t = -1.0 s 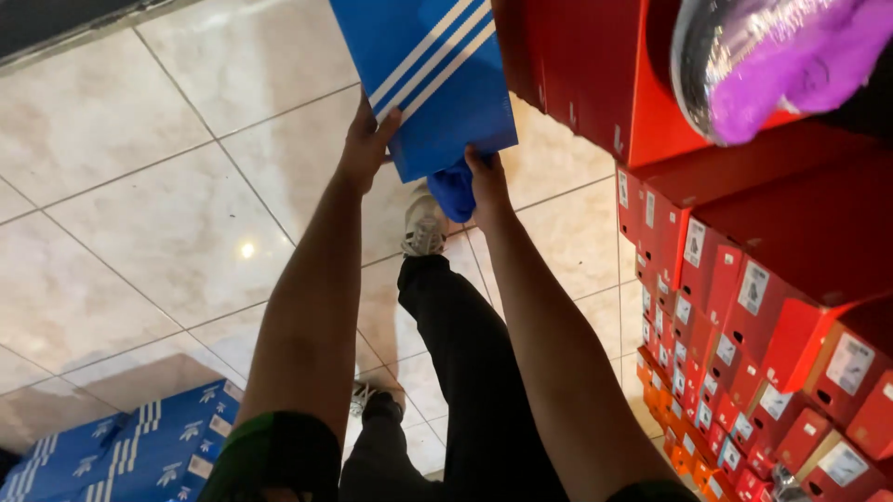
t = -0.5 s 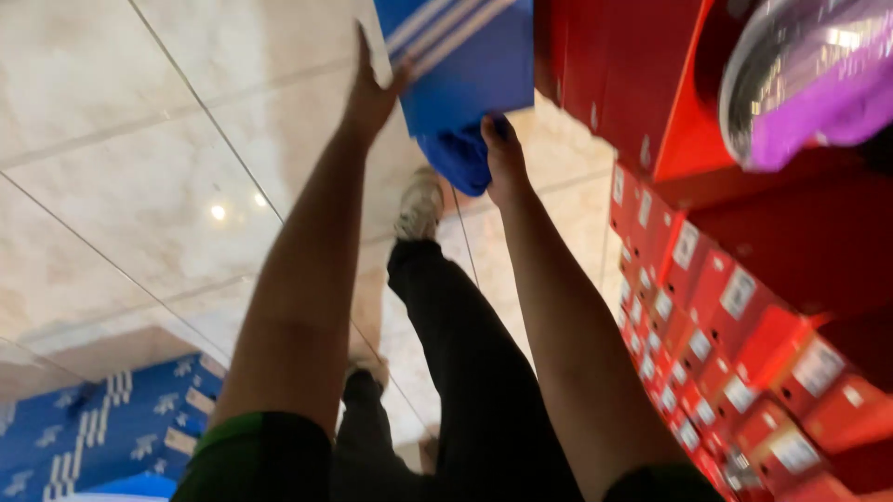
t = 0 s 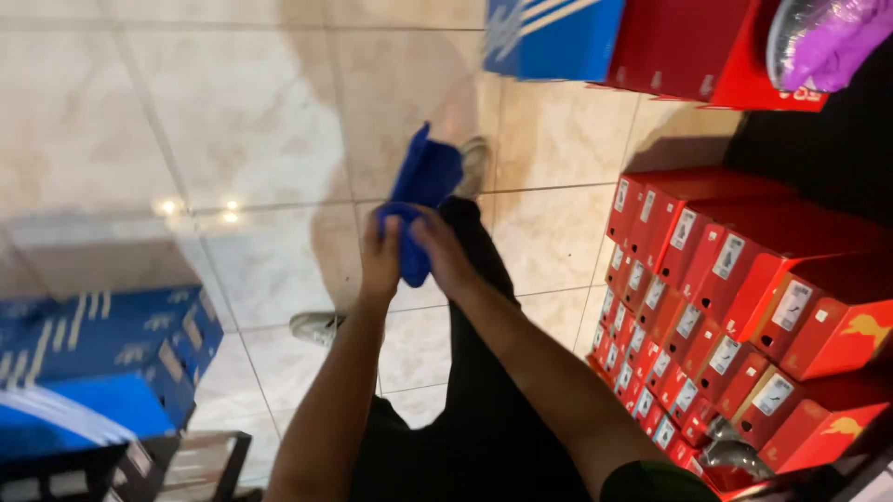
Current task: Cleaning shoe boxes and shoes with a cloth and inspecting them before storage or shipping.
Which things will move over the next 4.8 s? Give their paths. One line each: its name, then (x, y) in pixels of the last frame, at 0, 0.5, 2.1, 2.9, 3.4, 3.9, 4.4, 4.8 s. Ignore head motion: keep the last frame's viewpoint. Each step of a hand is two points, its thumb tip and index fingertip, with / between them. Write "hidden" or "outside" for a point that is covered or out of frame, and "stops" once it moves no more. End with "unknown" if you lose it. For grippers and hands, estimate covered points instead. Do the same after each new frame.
blue cleaning cloth: (421, 188) (177, 425) (56, 418) (172, 340) (221, 359) (205, 423) (202, 371) (166, 421)
blue Adidas shoe box: (81, 416) (81, 416) (103, 415) (100, 412) (97, 407) (93, 406) (107, 398) (83, 407)
left hand: (396, 223)/(389, 208) (148, 444)/(161, 419) (173, 422)/(184, 419) (171, 415)/(171, 425) (165, 414)/(158, 422) (160, 453)/(193, 425) (173, 378)/(177, 371) (145, 427)/(168, 410)
right hand: (418, 230)/(420, 211) (191, 434)/(170, 402) (50, 416)/(35, 406) (168, 347)/(184, 340) (229, 370)/(225, 379) (235, 412)/(238, 406) (175, 387)/(90, 370) (152, 396)/(69, 379)

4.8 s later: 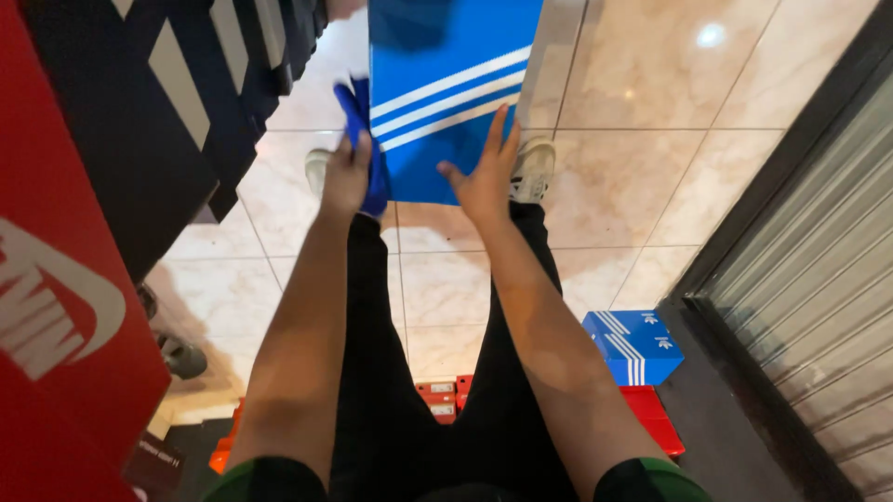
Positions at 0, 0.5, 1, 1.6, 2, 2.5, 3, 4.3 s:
blue cleaning cloth: (364, 146) (377, 207) (337, 195) (337, 197) (342, 85) (387, 159) (539, 177) (582, 419)
blue Adidas shoe box: (446, 95) (432, 98) (388, 107) (379, 102) (383, 111) (390, 116) (441, 83) (641, 351)
left hand: (367, 131)/(360, 126) (366, 272)/(388, 237) (311, 225)/(304, 175) (297, 210)/(279, 168) (306, 211)/(296, 174) (346, 235)/(322, 195) (423, 96)/(384, 75) (649, 356)/(645, 312)
right hand: (439, 170)/(507, 107) (385, 302)/(403, 221) (353, 167)/(363, 136) (328, 240)/(347, 192) (360, 85)/(336, 60) (392, 155)/(395, 117) (501, 138)/(521, 82) (618, 398)/(604, 371)

